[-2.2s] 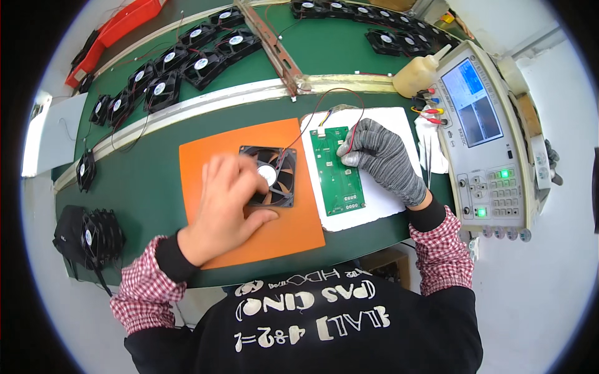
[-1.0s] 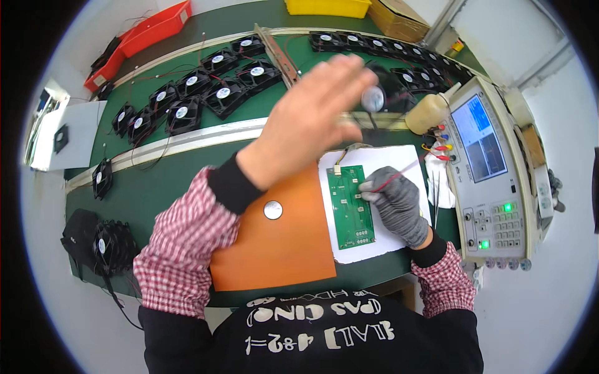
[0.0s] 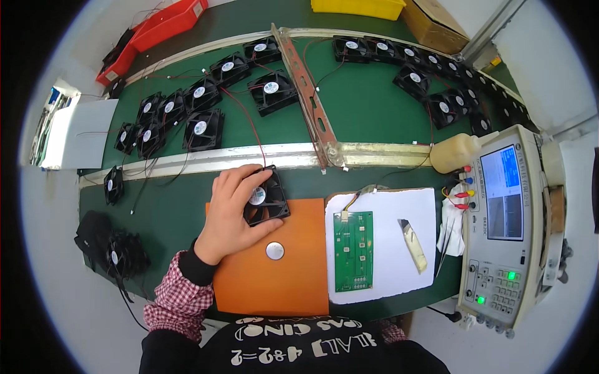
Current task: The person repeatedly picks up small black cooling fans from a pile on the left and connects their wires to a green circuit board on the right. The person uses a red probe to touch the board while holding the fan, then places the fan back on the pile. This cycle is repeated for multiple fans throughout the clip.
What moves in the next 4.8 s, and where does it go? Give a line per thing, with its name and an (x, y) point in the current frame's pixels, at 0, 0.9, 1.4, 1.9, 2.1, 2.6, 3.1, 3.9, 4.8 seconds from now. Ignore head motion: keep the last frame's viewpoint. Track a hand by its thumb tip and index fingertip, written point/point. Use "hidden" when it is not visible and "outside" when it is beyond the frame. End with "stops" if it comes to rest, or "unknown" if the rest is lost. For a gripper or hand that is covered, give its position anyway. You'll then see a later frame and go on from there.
small black cooling fan: (262, 196) (303, 335) (225, 275) (285, 266) (285, 266) (262, 345) (449, 159) stops
small black cooling fan: (203, 130) (203, 130) (203, 130) (203, 130) (203, 130) (203, 130) (236, 119) (284, 253) (259, 367)
left hand: (274, 221)/(268, 175) (299, 320)/(314, 314) (245, 246)/(217, 225) (295, 284)/(290, 216) (295, 280)/(293, 222) (294, 338)/(288, 249) (234, 129)/(238, 91) (274, 232)/(280, 211) (270, 366)/(276, 323)
right hand: (356, 278)/(357, 283) (355, 323)/(351, 318) (389, 251)/(388, 242) (370, 230)/(365, 223) (373, 237)/(361, 234) (366, 233)/(365, 225) (380, 225)/(391, 195) (368, 232)/(365, 220) (364, 234)/(361, 227)

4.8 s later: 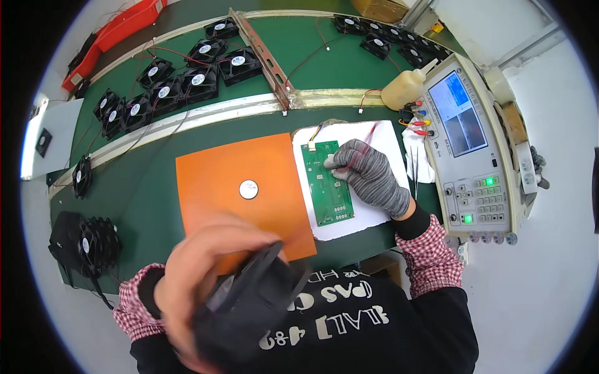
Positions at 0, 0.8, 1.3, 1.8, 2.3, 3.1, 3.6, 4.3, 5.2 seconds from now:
small black cooling fan: (251, 304) (352, 47) (351, 30) stops
small black cooling fan: (240, 65) hidden hidden hidden (259, 198) (191, 256) (361, 59) (389, 37) (389, 37)
small black cooling fan: (199, 83) (199, 83) (199, 83) (199, 83) (199, 83) (199, 83) (177, 74) (125, 57) (262, 189)
left hand: (266, 309)/(262, 244) (304, 71)/(283, 14) (263, 94)/(262, 48) (275, 263)/(306, 261) (235, 198)/(261, 182) (252, 269)/(266, 235) (296, 104)/(313, 60) (148, 77)/(145, 79) (268, 217)/(265, 156)
right hand: (334, 174)/(330, 166) (342, 164)/(343, 155) (346, 152)/(348, 136) (332, 195)/(312, 176) (334, 174)/(333, 166) (332, 180)/(334, 170) (337, 171)/(337, 164) (338, 273)/(330, 267) (333, 174)/(332, 166)

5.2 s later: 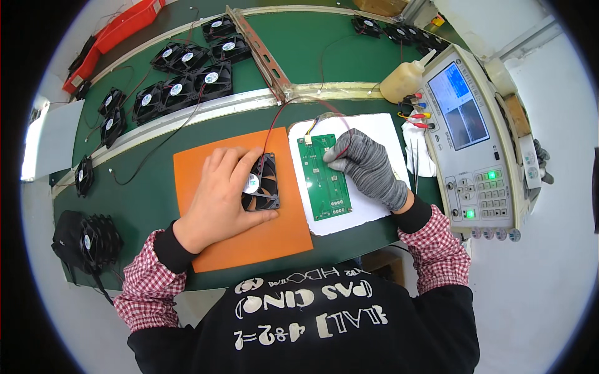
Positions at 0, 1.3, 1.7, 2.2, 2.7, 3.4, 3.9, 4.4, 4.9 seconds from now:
small black cooling fan: (256, 182) (345, 53) (347, 15) (347, 15) (347, 15) (347, 15) (347, 15) (347, 15) hidden
small black cooling fan: (213, 80) (213, 80) (251, 89) (149, 128) (253, 188) (190, 283) (366, 26) stops
small black cooling fan: (178, 92) (178, 92) (178, 92) (178, 92) (178, 92) (178, 92) (243, 161) (293, 210) (242, 172)
left hand: (266, 212)/(261, 150) (292, 98)/(299, 55) (248, 131)/(243, 129) (143, 102)/(148, 101) (259, 222)/(263, 158) (211, 330)/(275, 266) (239, 78)/(220, 59) (248, 216)/(250, 219) (234, 209)/(233, 203)
right hand: (331, 167)/(330, 159) (338, 162)/(337, 155) (324, 189)/(317, 144) (341, 208)/(335, 200) (336, 172)/(324, 163) (331, 171)/(328, 164) (344, 151)/(344, 142) (325, 187)/(316, 159) (332, 166)/(330, 156)

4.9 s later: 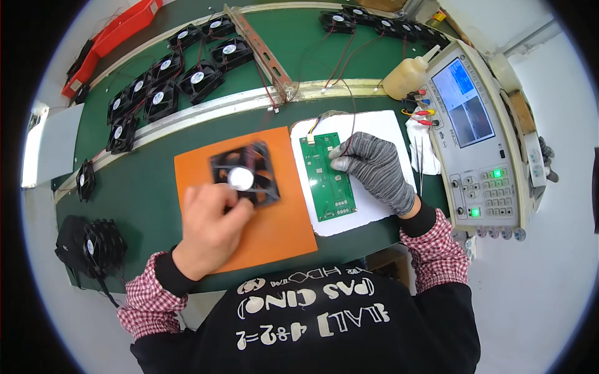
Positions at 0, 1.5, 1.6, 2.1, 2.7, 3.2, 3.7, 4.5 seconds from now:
small black cooling fan: (244, 174) (207, 296) (213, 296) (336, 16) stops
small black cooling fan: (231, 53) (231, 53) (231, 53) (237, 52) (104, 109) (256, 189) (255, 189) (198, 322)
left hand: (237, 211)/(235, 205) (197, 355)/(269, 271) (254, 326)/(261, 218) (247, 69)/(231, 35) (119, 112)/(74, 114) (267, 220)/(258, 150) (265, 220)/(265, 152) (232, 335)/(235, 261)
right hand: (336, 166)/(334, 155) (334, 172)/(332, 164) (336, 171)/(335, 164) (339, 161)/(342, 140) (338, 267)/(333, 264) (339, 164)/(333, 151) (339, 168)/(329, 161) (334, 173)/(334, 162)

